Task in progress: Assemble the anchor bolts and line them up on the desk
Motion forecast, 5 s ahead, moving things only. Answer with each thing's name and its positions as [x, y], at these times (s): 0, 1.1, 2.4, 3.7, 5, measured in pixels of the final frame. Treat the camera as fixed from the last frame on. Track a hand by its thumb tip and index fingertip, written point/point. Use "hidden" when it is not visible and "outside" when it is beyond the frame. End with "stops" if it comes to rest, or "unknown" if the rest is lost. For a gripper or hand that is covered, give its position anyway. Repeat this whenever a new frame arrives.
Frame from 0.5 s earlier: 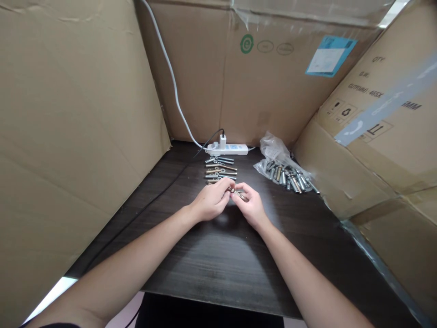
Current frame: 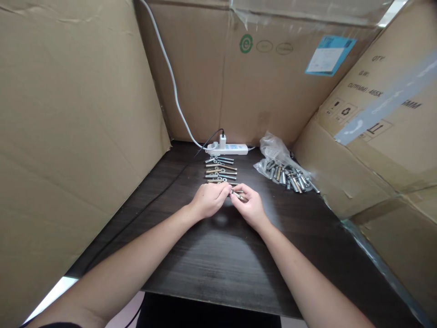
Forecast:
left hand: [229, 188]/[226, 196] [230, 198]/[232, 197] [229, 193]/[229, 193] [231, 193]/[234, 190] [232, 193]/[234, 191]

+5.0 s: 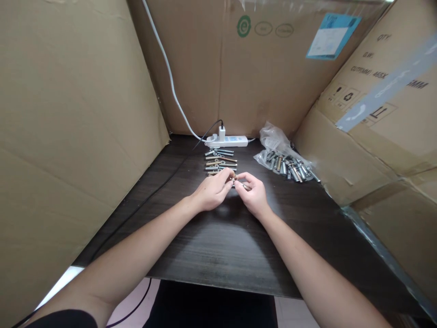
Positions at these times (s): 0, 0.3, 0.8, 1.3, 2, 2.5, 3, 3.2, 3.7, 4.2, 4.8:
left hand: [232, 182]/[234, 181] [234, 180]/[226, 190] [227, 187]/[231, 183] [232, 180]/[223, 191] [229, 186]/[236, 181] [228, 183]/[233, 177] [229, 185]/[232, 178] [229, 187]/[235, 183] [230, 185]/[233, 180] [229, 177]/[229, 182] [233, 177]/[228, 187]

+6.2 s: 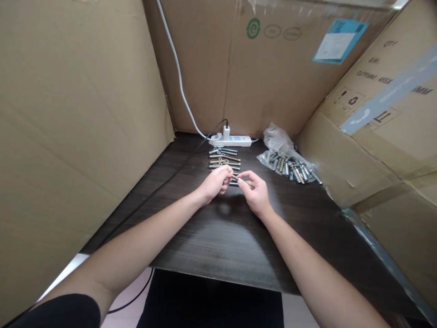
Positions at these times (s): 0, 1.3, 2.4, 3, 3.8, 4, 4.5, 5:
gold anchor bolt: [241, 179] [239, 176] [237, 177] [236, 177] [259, 164] [258, 155] [249, 150] [253, 150]
gold anchor sleeve: hidden hidden [231, 174] [230, 174] [234, 160] [241, 149] [241, 148] hidden
left hand: [232, 178]/[230, 178] [237, 175]/[236, 178] [228, 180]/[231, 185] [231, 173]/[226, 181] [231, 159]/[231, 161] [240, 146]/[238, 148] [240, 148]/[237, 148] [245, 150]/[246, 148]
right hand: [238, 182]/[238, 182] [241, 179]/[240, 187] [239, 182]/[238, 190] [236, 182]/[235, 188] [262, 168]/[257, 166] [261, 158]/[257, 156] [255, 151]/[251, 150] [260, 150]/[255, 149]

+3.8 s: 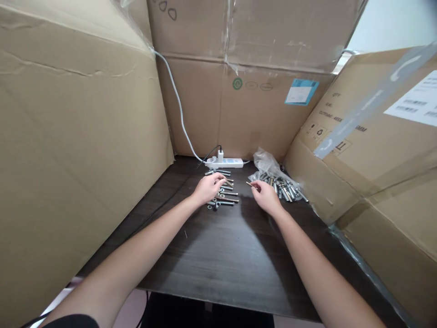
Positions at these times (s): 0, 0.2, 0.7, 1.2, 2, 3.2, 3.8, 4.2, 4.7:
gold anchor bolt: [251, 184] [251, 176] [242, 171] stops
gold anchor sleeve: [228, 181] [234, 171] [236, 169] hidden hidden [233, 170] stops
silver anchor bolt: hidden hidden hidden hidden [293, 188] [284, 189] [233, 203] [236, 203] [235, 207]
left hand: [225, 181]/[225, 182] [233, 169]/[232, 170] [234, 170]/[232, 170] [239, 171]/[239, 170] [239, 170]/[244, 170] [218, 204]/[213, 211] [226, 200]/[229, 200] [228, 204]/[233, 201] [229, 201]/[227, 208]
right hand: [254, 188]/[250, 186] [253, 179]/[249, 177] [248, 172]/[244, 171] [252, 171]/[247, 171] [291, 187]/[287, 187] [277, 186]/[279, 188] [229, 205]/[226, 203] [232, 205]/[230, 203] [231, 209]/[231, 208]

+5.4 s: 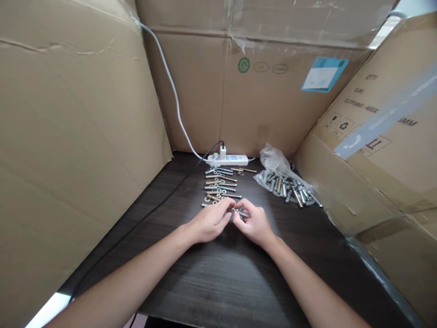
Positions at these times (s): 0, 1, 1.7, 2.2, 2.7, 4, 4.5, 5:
silver anchor bolt: [241, 213] [248, 207] [247, 209] [239, 212] [239, 207] [236, 212] [247, 205] [261, 190]
silver anchor sleeve: hidden hidden hidden hidden hidden hidden [239, 211] [244, 188]
small hex nut: [233, 210] [225, 210] [226, 216] [226, 217] [225, 221] hidden hidden hidden
left hand: [230, 214]/[236, 211] [228, 205]/[227, 213] [229, 207]/[229, 217] [231, 209]/[232, 216] [232, 211]/[231, 219] [237, 214]/[234, 217] [237, 217]/[232, 218] [243, 192]/[237, 191]
right hand: [235, 215]/[237, 214] [239, 209]/[239, 203] [239, 209]/[236, 201] [233, 215]/[229, 210] [239, 212]/[233, 206] [233, 222]/[230, 215] [248, 208]/[245, 205] [263, 195]/[257, 192]

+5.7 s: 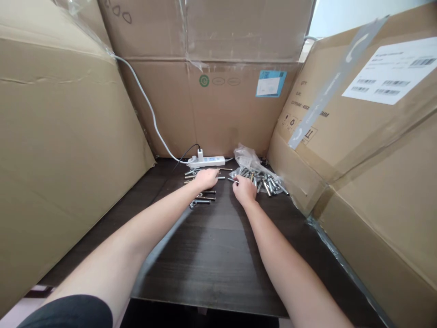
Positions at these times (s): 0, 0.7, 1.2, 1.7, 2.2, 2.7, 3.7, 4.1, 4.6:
gold anchor bolt: hidden hidden hidden hidden hidden hidden [266, 184] [245, 182] [207, 204]
left hand: [217, 179]/[217, 177] [228, 186]/[229, 186] [224, 182]/[230, 180] [189, 190]/[191, 194] [182, 196]/[181, 203] [182, 195]/[177, 202] [185, 197]/[181, 204] [188, 199]/[186, 206] [199, 204]/[201, 201]
right hand: [236, 183]/[233, 180] [237, 179]/[232, 176] [236, 179]/[232, 176] [245, 179]/[241, 175] [257, 188]/[259, 189] [272, 187]/[271, 189] [264, 187]/[267, 190] [239, 186]/[243, 186] [209, 210]/[209, 207]

